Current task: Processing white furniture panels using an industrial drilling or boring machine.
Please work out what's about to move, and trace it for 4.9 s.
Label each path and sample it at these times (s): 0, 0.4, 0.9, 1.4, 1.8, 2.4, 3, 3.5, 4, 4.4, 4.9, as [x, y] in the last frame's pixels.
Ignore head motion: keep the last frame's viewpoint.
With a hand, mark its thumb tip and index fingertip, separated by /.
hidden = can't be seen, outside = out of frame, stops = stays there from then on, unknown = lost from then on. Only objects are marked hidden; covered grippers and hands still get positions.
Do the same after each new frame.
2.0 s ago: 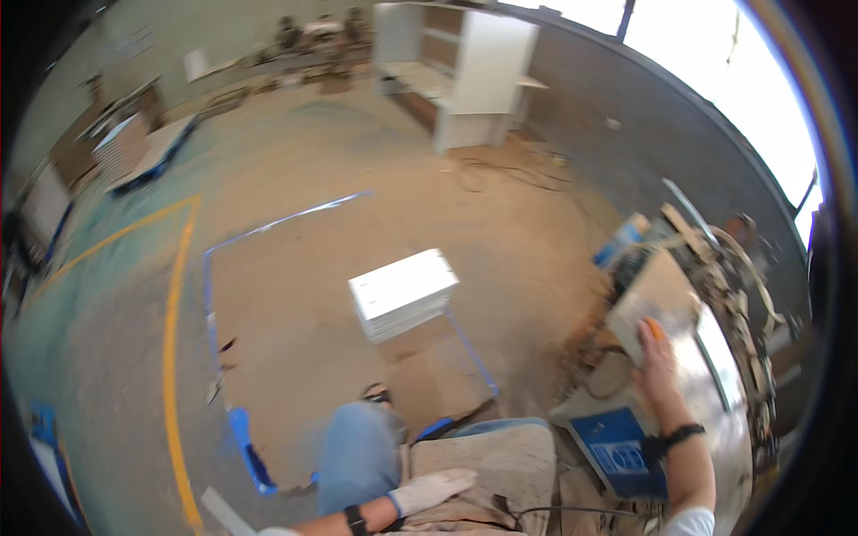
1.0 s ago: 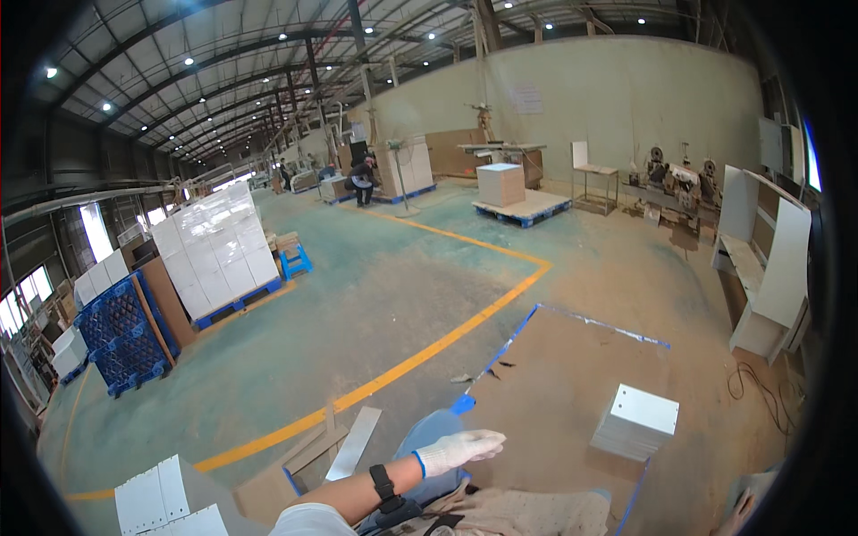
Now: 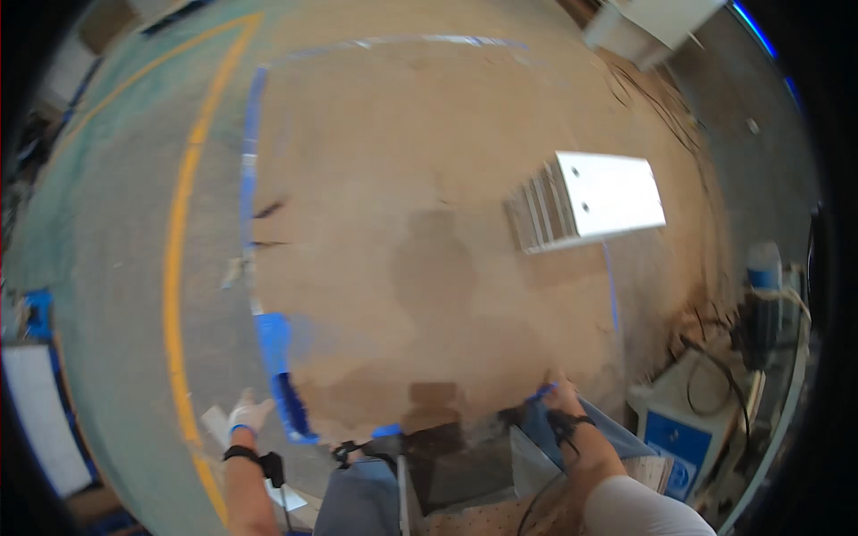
blue pallet topped with brown board: [422, 234] [423, 268] [425, 251] [474, 210] [799, 348] stops
left hand: [271, 404]/[247, 390] [263, 381]/[255, 365] [238, 384]/[236, 376] [263, 401]/[257, 401] [603, 443]/[609, 416] [769, 416]/[778, 403] [776, 436]/[778, 417] [778, 429]/[779, 409] [778, 408]/[779, 389] [767, 438]/[771, 418] [768, 428]/[773, 410]
right hand: [558, 366]/[549, 376] [566, 370]/[550, 369] [549, 382]/[531, 378] [522, 389]/[509, 401] [714, 338]/[694, 309] unknown

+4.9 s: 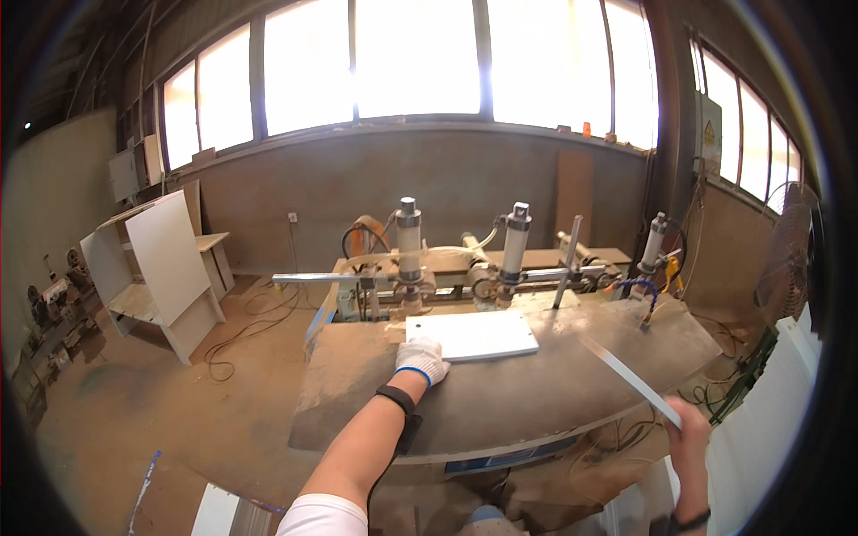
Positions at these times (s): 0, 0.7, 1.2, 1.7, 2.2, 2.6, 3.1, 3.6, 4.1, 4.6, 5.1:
white drilled panel: [471, 335] [366, 502] outside outside outside outside stops
white drilled panel: [630, 379] [475, 339] [460, 337] [460, 337] [460, 337] [460, 337] [460, 337] [468, 333] [296, 528] outside outside
white drilled panel: hidden hidden hidden hidden hidden hidden [688, 497] [624, 366] [468, 338] [417, 355] [417, 355]
left hand: [444, 364]/[429, 351] [292, 510]/[294, 494] outside outside outside outside [396, 397]/[390, 365] [439, 359]/[423, 346] outside/[254, 535] outside outside
right hand: [666, 419]/[668, 406] [504, 356]/[496, 338] [479, 391]/[465, 363] [505, 381]/[505, 363] [514, 369]/[513, 356] [534, 415]/[538, 384] [668, 535]/[704, 507] [656, 414]/[655, 396] [505, 357]/[494, 339] [500, 395]/[495, 370] [523, 363]/[521, 344]

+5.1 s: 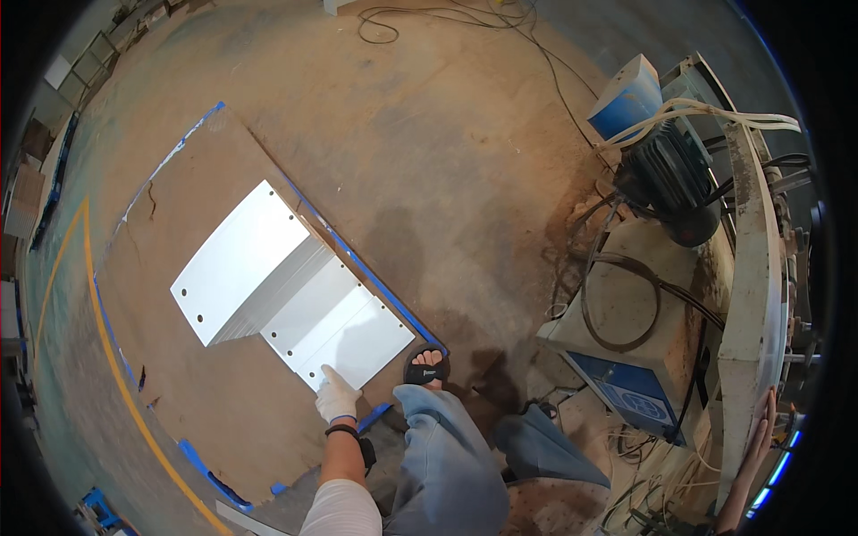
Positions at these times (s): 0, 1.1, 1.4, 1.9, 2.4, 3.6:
white drilled panel: [359, 348] [342, 495] [342, 495] [350, 354] [353, 355] [357, 355]
left hand: [358, 393]/[325, 372] [82, 453]/[96, 459] [199, 340]/[212, 338] [305, 383]/[304, 386] [315, 379]/[308, 374] [342, 414]/[305, 394]
right hand: [765, 420]/[772, 394] [741, 384]/[754, 359] [604, 505]/[622, 486] [388, 321]/[395, 298] [377, 325]/[385, 298] [399, 348]/[409, 322]

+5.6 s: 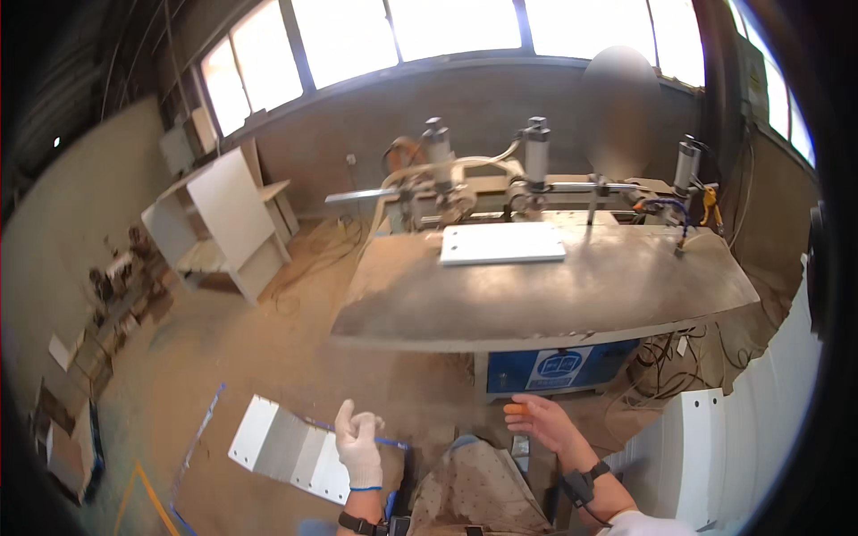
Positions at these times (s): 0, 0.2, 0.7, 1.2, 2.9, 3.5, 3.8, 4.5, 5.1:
white drilled panel: [503, 244] [503, 244] [503, 244] [505, 250] [381, 481] stops
white drilled panel: [700, 456] [700, 456] [700, 456] [689, 470] hidden hidden hidden [510, 244] [510, 244]
left hand: [369, 417]/[349, 403] [462, 319]/[446, 299] [496, 302]/[480, 276] [478, 270]/[464, 255] [386, 511]/[379, 505] [394, 487]/[386, 478] [394, 477]/[387, 467] outside [195, 482]/[202, 488]
right hand: [530, 403]/[514, 399] [556, 388]/[544, 378] [658, 399]/[677, 375] [657, 504]/[682, 485] [519, 294]/[521, 272] [521, 285]/[522, 266] [526, 290]/[526, 272] [496, 293]/[492, 278] [364, 423]/[347, 407]

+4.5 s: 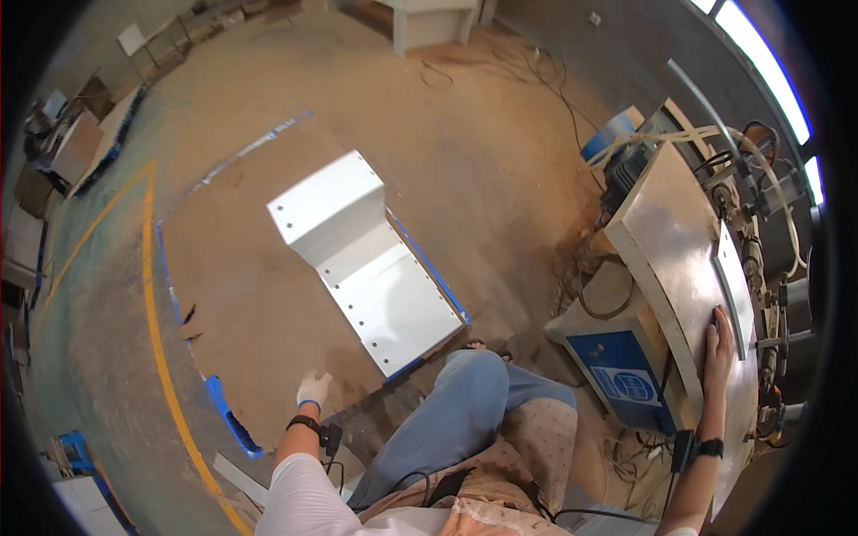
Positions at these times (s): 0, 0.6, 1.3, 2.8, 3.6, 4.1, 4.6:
left hand: [327, 376]/[314, 370] [209, 236]/[216, 248] [326, 274]/[322, 270] [310, 290]/[301, 288] [408, 383]/[399, 383] [397, 312]/[404, 320] [564, 391]/[563, 400]
right hand: [714, 328]/[719, 309] [552, 347]/[551, 311] [411, 228]/[409, 221] [452, 255]/[458, 253] [452, 333]/[451, 338] [450, 293]/[447, 280] [672, 464]/[679, 452]

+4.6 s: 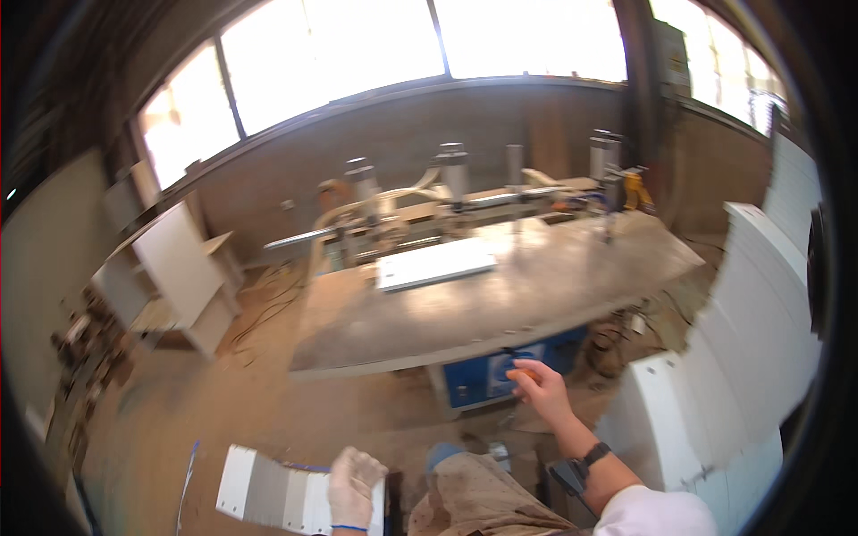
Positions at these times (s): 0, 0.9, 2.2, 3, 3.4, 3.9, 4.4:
white drilled panel: [436, 264] [436, 264] [329, 476] [295, 494] stops
white drilled panel: [674, 418] [668, 405] [436, 259] [431, 261] stops
white drilled panel: hidden hidden hidden hidden hidden [703, 376] [494, 259]
left hand: [347, 456]/[355, 459] [384, 313]/[399, 289] [310, 519]/[304, 501] [312, 532]/[301, 526] [315, 514]/[296, 512] [387, 314]/[381, 291] [413, 292]/[403, 285]
right hand: [514, 377]/[511, 366] [664, 444]/[673, 410] [470, 272]/[455, 259] [489, 280]/[491, 274] [651, 355]/[672, 322] [689, 423]/[692, 401] [513, 262]/[497, 247]

